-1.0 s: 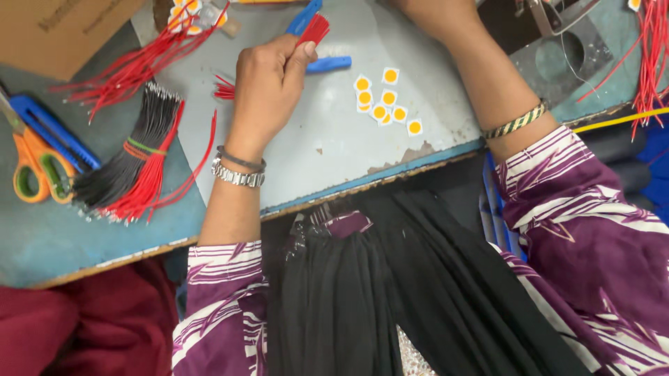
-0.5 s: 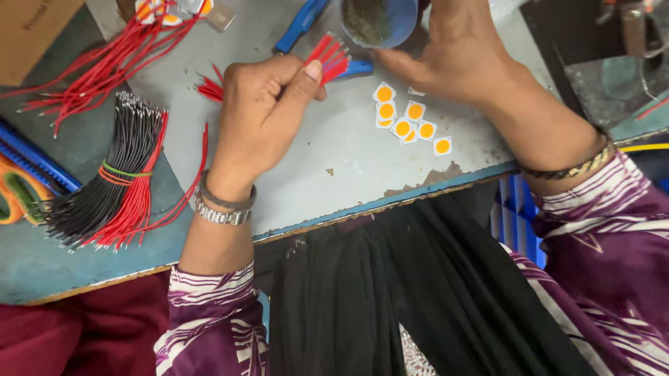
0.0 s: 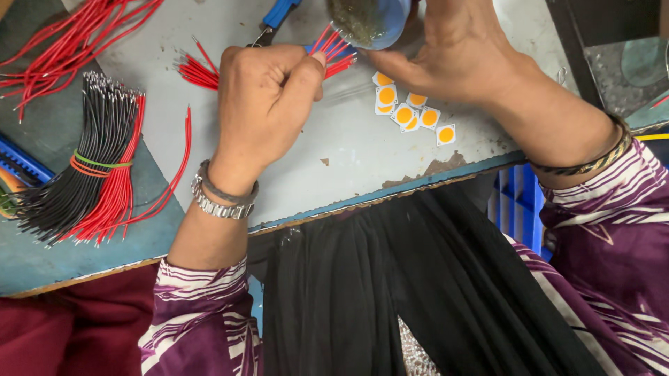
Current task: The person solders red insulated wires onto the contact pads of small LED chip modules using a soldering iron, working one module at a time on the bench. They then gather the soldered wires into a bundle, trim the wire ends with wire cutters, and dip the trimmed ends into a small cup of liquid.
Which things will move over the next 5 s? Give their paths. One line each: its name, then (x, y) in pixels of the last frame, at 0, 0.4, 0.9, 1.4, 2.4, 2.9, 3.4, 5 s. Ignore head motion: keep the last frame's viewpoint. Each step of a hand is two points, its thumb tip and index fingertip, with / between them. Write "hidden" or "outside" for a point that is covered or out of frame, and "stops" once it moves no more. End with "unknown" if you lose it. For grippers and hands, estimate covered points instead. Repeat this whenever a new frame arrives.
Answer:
small bluish plastic cup: (370, 18) (366, 26) (352, 38) (350, 41) (365, 26) (366, 19) (359, 31) hidden
left hand: (315, 57)/(305, 95) (318, 60)/(308, 96) (323, 59)/(303, 97) (323, 60)/(304, 98) (322, 61)/(300, 97) (316, 56)/(299, 74) (315, 58)/(302, 73) (328, 51)/(309, 71)
right hand: (381, 48)/outside (383, 57)/outside (377, 64)/(391, 8) (377, 67)/(388, 20) (369, 43)/(384, 29) (376, 52)/(387, 3) (380, 64)/(392, 2) unknown

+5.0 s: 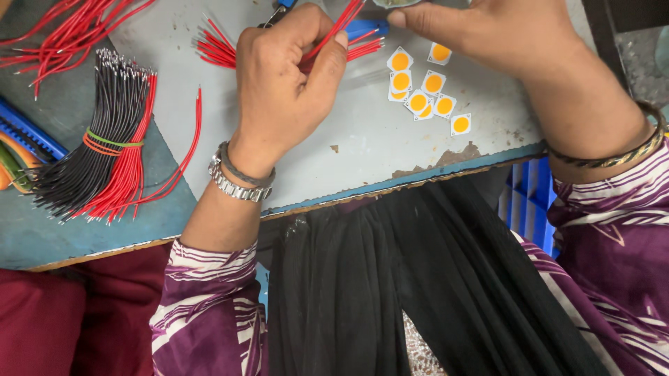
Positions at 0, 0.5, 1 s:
left hand: (342, 35)/(321, 55) (346, 26)/(331, 39) (337, 23)/(320, 43)

